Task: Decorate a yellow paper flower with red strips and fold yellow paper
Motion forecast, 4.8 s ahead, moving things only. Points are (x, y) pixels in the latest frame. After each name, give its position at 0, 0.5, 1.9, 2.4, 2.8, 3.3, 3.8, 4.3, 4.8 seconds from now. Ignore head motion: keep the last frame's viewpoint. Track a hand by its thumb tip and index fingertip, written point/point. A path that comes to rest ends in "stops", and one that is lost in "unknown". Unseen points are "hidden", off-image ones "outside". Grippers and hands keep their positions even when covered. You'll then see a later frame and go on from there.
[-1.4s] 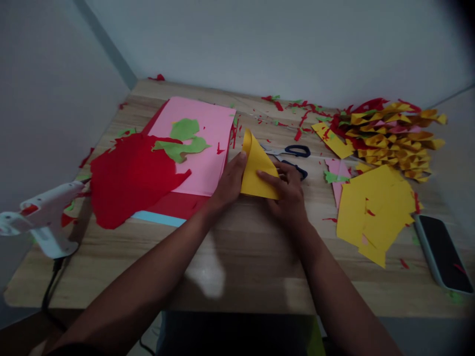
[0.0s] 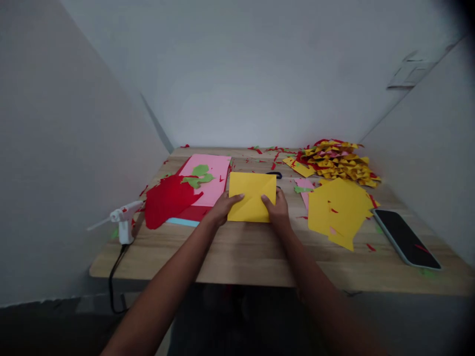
creased yellow paper sheet: (252, 196) (257, 238) (279, 233) (257, 255) (258, 248) (257, 244) (256, 247) (255, 241) (254, 240)
left hand: (248, 197)/(249, 194) (262, 240)/(255, 229) (235, 248)/(222, 223) (239, 279)/(252, 266) (238, 272)/(243, 263) (249, 281)/(251, 277) (246, 274)/(254, 265) (250, 263)/(245, 266) (251, 265)/(254, 257)
right hand: (262, 197)/(269, 188) (258, 253)/(266, 229) (289, 255)/(284, 239) (269, 285)/(257, 275) (275, 281)/(263, 271) (266, 279)/(264, 279) (268, 286)/(258, 277) (261, 256)/(265, 263) (262, 256)/(267, 264)

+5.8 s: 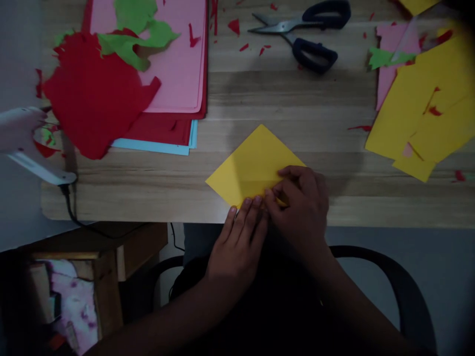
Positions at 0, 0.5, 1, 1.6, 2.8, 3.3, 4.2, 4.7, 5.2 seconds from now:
creased yellow paper sheet: (258, 170) (264, 174) (266, 176) (279, 189) (275, 176) (273, 176) (275, 175) (281, 176) (280, 181)
left hand: (254, 236)/(267, 209) (261, 235)/(270, 209) (229, 234)/(237, 202) (258, 216)/(260, 204) (254, 223)/(266, 216) (247, 230)/(263, 220) (254, 230)/(275, 212) (251, 228)/(272, 212) (247, 229)/(265, 215)
right hand: (272, 190)/(277, 199) (274, 227)/(269, 206) (279, 228)/(276, 206) (307, 231)/(300, 216) (280, 191)/(286, 195) (281, 191)/(286, 194) (281, 191)/(284, 192) (282, 226)/(288, 202) (293, 214)/(301, 191)

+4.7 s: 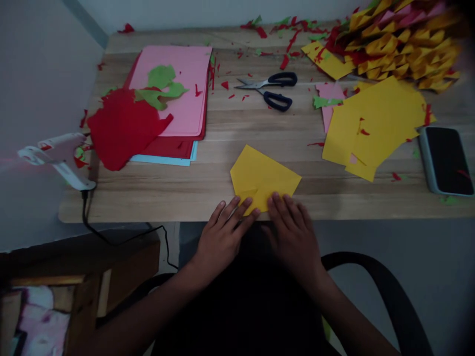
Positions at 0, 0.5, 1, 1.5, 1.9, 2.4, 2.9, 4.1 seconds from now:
left hand: (240, 229)/(257, 212) (236, 228)/(251, 213) (253, 224)/(256, 209) (248, 224)/(257, 207) (248, 224)/(257, 201) (244, 225)/(257, 202) (236, 230)/(246, 209) (241, 225)/(255, 205)
right hand: (266, 224)/(267, 199) (272, 210)/(277, 191) (265, 191)/(268, 196) (260, 190)/(265, 196) (261, 189)/(265, 195) (261, 202)/(261, 194) (279, 222)/(274, 200) (257, 190)/(263, 194)

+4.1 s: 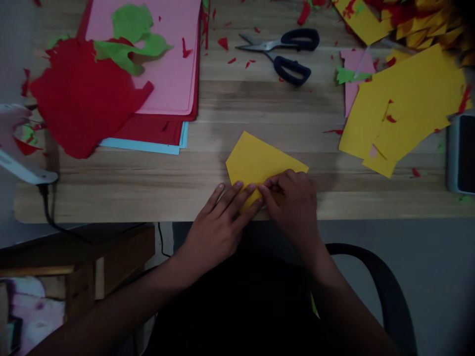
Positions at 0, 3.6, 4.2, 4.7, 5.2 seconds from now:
creased yellow paper sheet: (260, 169) (256, 160) (256, 159) (264, 163) (261, 160)
right hand: (262, 185)/(268, 189) (259, 207)/(249, 179) (259, 205)/(248, 179) (264, 205)/(268, 187) (259, 205)/(254, 183)

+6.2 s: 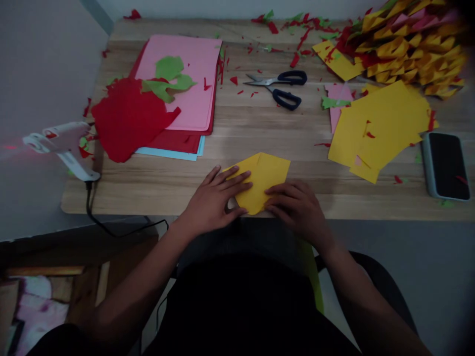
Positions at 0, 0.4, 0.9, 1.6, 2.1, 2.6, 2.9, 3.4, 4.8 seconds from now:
creased yellow paper sheet: (257, 181) (255, 178) (255, 175) (254, 176) (253, 174) (254, 176) (262, 185) (270, 188) (265, 198)
left hand: (246, 210)/(253, 186) (239, 204)/(252, 183) (240, 212)/(248, 204) (239, 202)/(241, 194) (244, 206)/(243, 196) (240, 200)/(242, 181) (247, 203)/(249, 187) (260, 210)/(257, 181) (264, 210)/(266, 177)
right hand: (268, 206)/(267, 205) (256, 190)/(260, 191) (254, 187)/(260, 190) (254, 184)/(259, 187) (254, 183)/(259, 181) (256, 187)/(260, 191) (279, 179)/(286, 165) (281, 167)/(287, 156) (270, 193)/(260, 179)

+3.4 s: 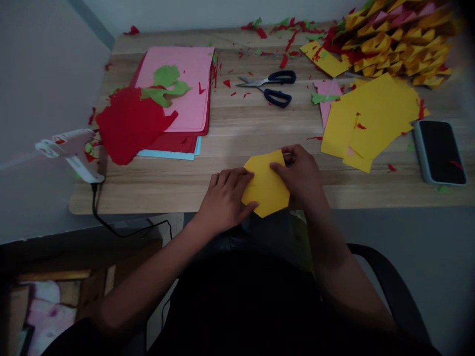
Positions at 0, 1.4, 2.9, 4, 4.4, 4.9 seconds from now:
creased yellow paper sheet: (266, 183) (260, 192) (258, 184) (251, 166) (240, 176) (247, 165)
left hand: (256, 204)/(253, 177) (260, 204)/(261, 172) (237, 189)/(238, 179) (237, 150)/(234, 143) (234, 152)/(225, 135) (232, 148)/(227, 137)
right hand: (274, 162)/(280, 151) (265, 187)/(256, 175) (258, 209)/(251, 191) (252, 147)/(250, 139) (235, 164)/(233, 152) (241, 159)/(240, 157)

